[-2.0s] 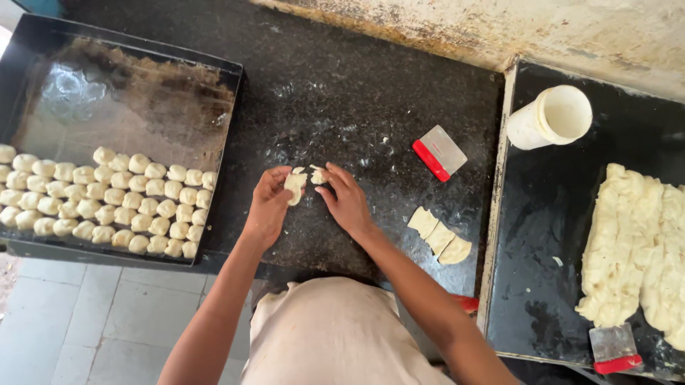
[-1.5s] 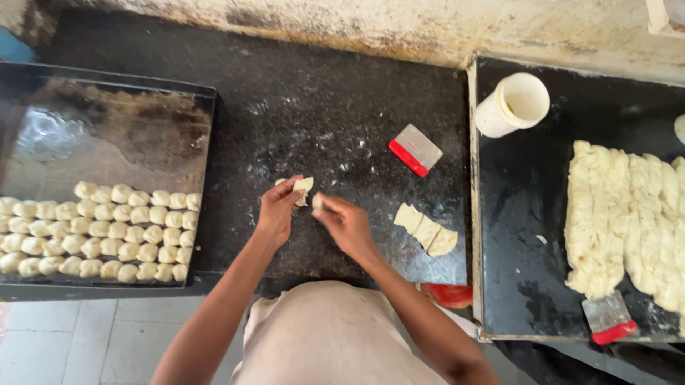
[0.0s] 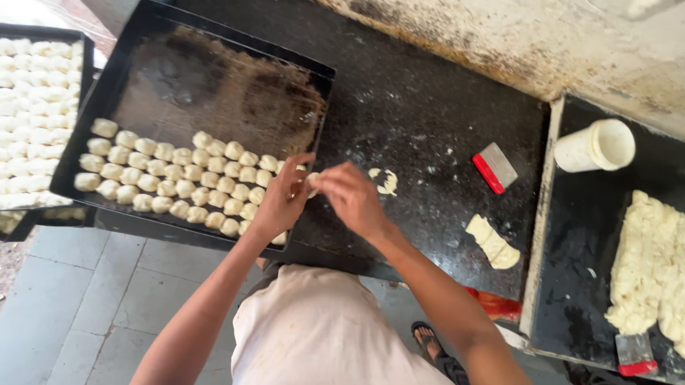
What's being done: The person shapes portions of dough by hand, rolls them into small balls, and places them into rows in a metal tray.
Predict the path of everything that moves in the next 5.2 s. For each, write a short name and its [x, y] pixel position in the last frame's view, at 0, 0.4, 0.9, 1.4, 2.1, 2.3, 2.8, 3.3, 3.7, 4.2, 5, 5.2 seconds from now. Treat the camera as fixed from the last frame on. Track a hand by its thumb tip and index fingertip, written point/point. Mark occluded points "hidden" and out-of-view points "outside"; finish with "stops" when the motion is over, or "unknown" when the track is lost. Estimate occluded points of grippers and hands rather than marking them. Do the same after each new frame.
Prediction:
small dough piece: [312, 182] [266, 184] hidden hidden hidden hidden [185, 144] stops
small dough piece: [478, 228] [478, 228] [478, 228] [478, 228] [479, 227] [476, 221] [399, 210] [363, 188] [388, 198] [405, 196] [393, 206] [379, 203]
left hand: [309, 185]/[309, 161] [254, 184]/[266, 166] [142, 133]/[125, 114] [199, 154]/[195, 135] [413, 220]/[415, 209] [429, 227]/[427, 215] [418, 217]/[417, 195] [366, 187]/[370, 178] [394, 208]/[395, 171] [409, 209]/[416, 196] [400, 219]/[396, 204] [384, 211]/[391, 191]
right hand: [320, 194]/[313, 179] [257, 181]/[252, 158] [153, 127]/[150, 115] [390, 204]/[392, 194] [494, 229]/[500, 217] [490, 236]/[491, 226] [449, 210]/[447, 202] [396, 197]/[390, 188] [403, 201]/[400, 187] [424, 206]/[422, 185] [408, 202]/[403, 194] [395, 223]/[395, 208]

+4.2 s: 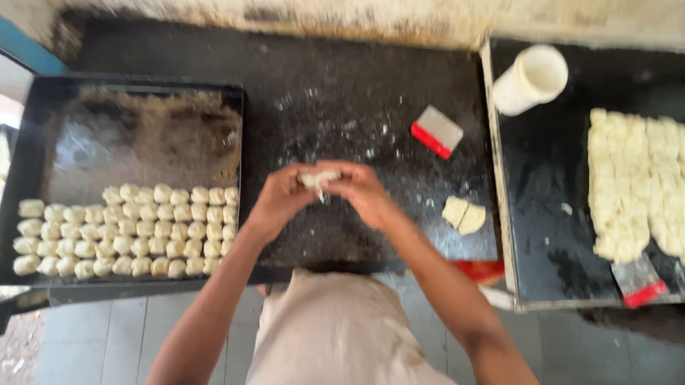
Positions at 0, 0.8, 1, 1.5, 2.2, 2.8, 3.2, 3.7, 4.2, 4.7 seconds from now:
small dough piece: [319, 179] [306, 193] [285, 194] [215, 188] [169, 178] [124, 185] [98, 189] [69, 194] stops
small dough piece: [455, 211] [455, 211] [455, 211] [455, 211] [455, 211] [455, 211] [455, 211] [455, 211] [455, 211] [405, 213]
left hand: [317, 191]/[321, 176] [309, 204]/[302, 191] [287, 201]/[292, 179] [215, 193]/[229, 175] [175, 187]/[190, 170] [122, 187]/[135, 174] [79, 191]/[76, 184] [204, 168]/[186, 134] [280, 191]/[279, 164] [408, 219]/[407, 201]
right hand: [328, 185]/[324, 165] [309, 186]/[303, 179] [298, 210]/[291, 196] [229, 204]/[210, 193] [179, 200]/[174, 186] [240, 167]/[242, 161] [304, 189]/[309, 186] [303, 183]/[304, 168] [387, 201]/[399, 180] [431, 202]/[437, 176]

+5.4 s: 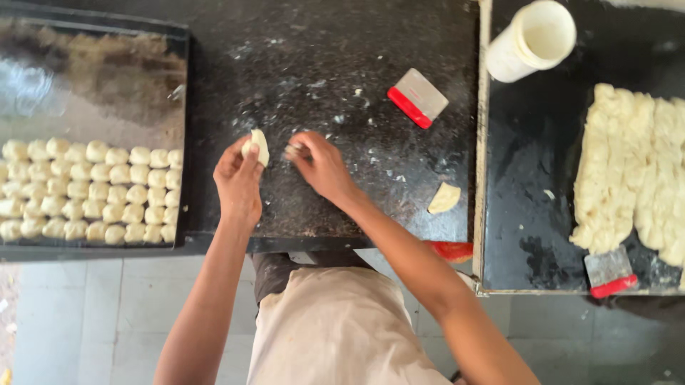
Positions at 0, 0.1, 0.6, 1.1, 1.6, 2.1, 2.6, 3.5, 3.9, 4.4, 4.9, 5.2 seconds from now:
small dough piece: [258, 147] [243, 149] [265, 172] [246, 167] [188, 163] [136, 155] [154, 154] hidden hidden hidden [3, 143] [3, 143]
small dough piece: [444, 198] [444, 198] [444, 198] [444, 198] [444, 198] [444, 198] [444, 198] [444, 198] [449, 203] [340, 175] [299, 183] [223, 152]
left hand: [255, 149]/[255, 140] [245, 150]/[244, 142] [257, 174]/[261, 158] [233, 178]/[229, 169] [170, 165]/[171, 149] [107, 159]/[130, 139] [121, 163]/[140, 150] [111, 142]/[83, 105] [271, 183]/[277, 165] [348, 184]/[359, 168] [299, 194]/[298, 179] [231, 162]/[229, 150]
right hand: [294, 158]/[300, 145] [266, 161]/[275, 147] [271, 188]/[258, 176] [244, 182]/[246, 173] [172, 168]/[160, 157] [118, 181]/[93, 169] [138, 147]/[147, 115] [232, 183]/[225, 175] [458, 198]/[467, 187] [354, 207]/[353, 189] [311, 185]/[308, 175] [279, 198]/[277, 174]

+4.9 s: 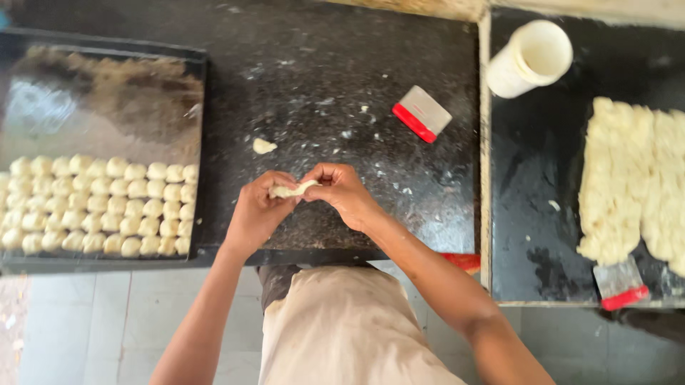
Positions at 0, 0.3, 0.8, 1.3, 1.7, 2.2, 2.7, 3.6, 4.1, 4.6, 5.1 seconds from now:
small dough piece: [293, 189] [220, 163] [179, 173] [124, 183] hidden hidden hidden hidden hidden outside outside
small dough scrap: [263, 145] [263, 145] [263, 145] [263, 145] [258, 141] [277, 145] [259, 181] [342, 205] [264, 189] [127, 194] [104, 168]
left hand: [293, 199]/[292, 186] [231, 170]/[228, 160] [184, 180]/[191, 156] [121, 187]/[131, 164] outside [152, 157]/[157, 144] [253, 183]/[265, 173] [357, 209]/[362, 198] [264, 201]/[275, 183] [94, 211]/[90, 182] [70, 173]/[79, 152]
right hand: [304, 191]/[301, 182] [274, 203]/[272, 182] [203, 202]/[184, 182] [167, 155]/[165, 154] [248, 145]/[243, 135] [259, 153]/[260, 135] [361, 198]/[366, 190] [458, 226]/[489, 209] [280, 223]/[267, 204] [96, 226]/[78, 215] [126, 200]/[127, 179]

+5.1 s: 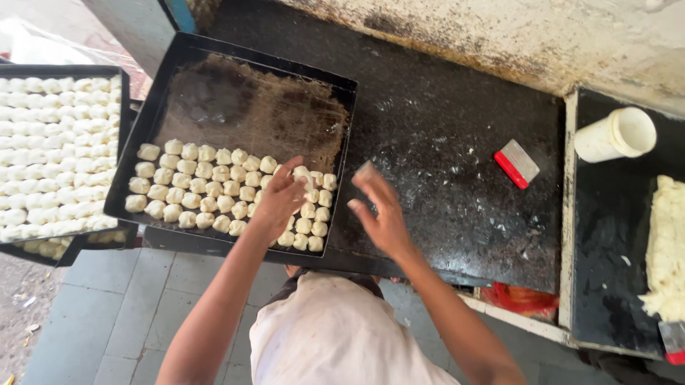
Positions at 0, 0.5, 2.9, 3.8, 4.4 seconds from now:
long dough strip: hidden hidden outside [511, 213] [514, 213]
left hand: [306, 180]/[305, 163] [305, 193]/[316, 171] unknown
right hand: [351, 209]/[354, 191] [303, 186]/[304, 156] [635, 280]/[644, 287] [515, 223]/[516, 201] [487, 237]/[506, 209]

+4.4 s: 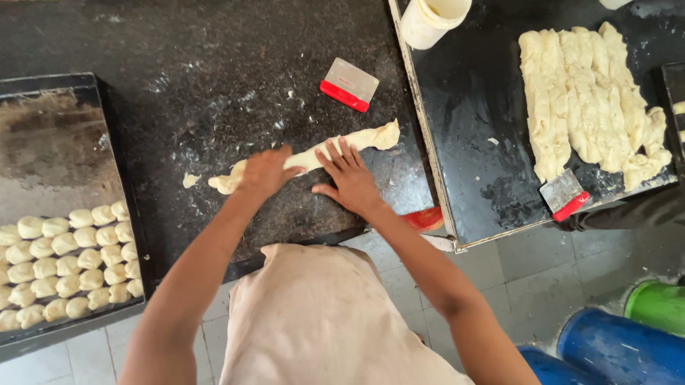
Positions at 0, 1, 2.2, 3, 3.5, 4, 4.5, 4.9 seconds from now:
red-handled dough scraper: [349, 84] [349, 84] [356, 89] [187, 149] [242, 129] [295, 132] [355, 121] [377, 120]
long dough strip: [308, 159] [291, 163] [318, 162] stops
small dough piece: hidden hidden hidden hidden [135, 182] [167, 198] [240, 184] [286, 163]
left hand: [305, 172]/[288, 159] [194, 207]/[195, 174] [180, 226]/[191, 210] [162, 220]/[166, 210] [127, 191]/[131, 174] [158, 203]/[162, 187] [232, 194]/[235, 177] [278, 171]/[278, 159]
right hand: [319, 189]/[325, 149] [215, 233]/[229, 167] [350, 104]/[354, 87] [189, 149]/[194, 126] [240, 128]/[251, 109] [293, 129]/[305, 112] [347, 123]/[360, 107] [382, 116]/[394, 100]

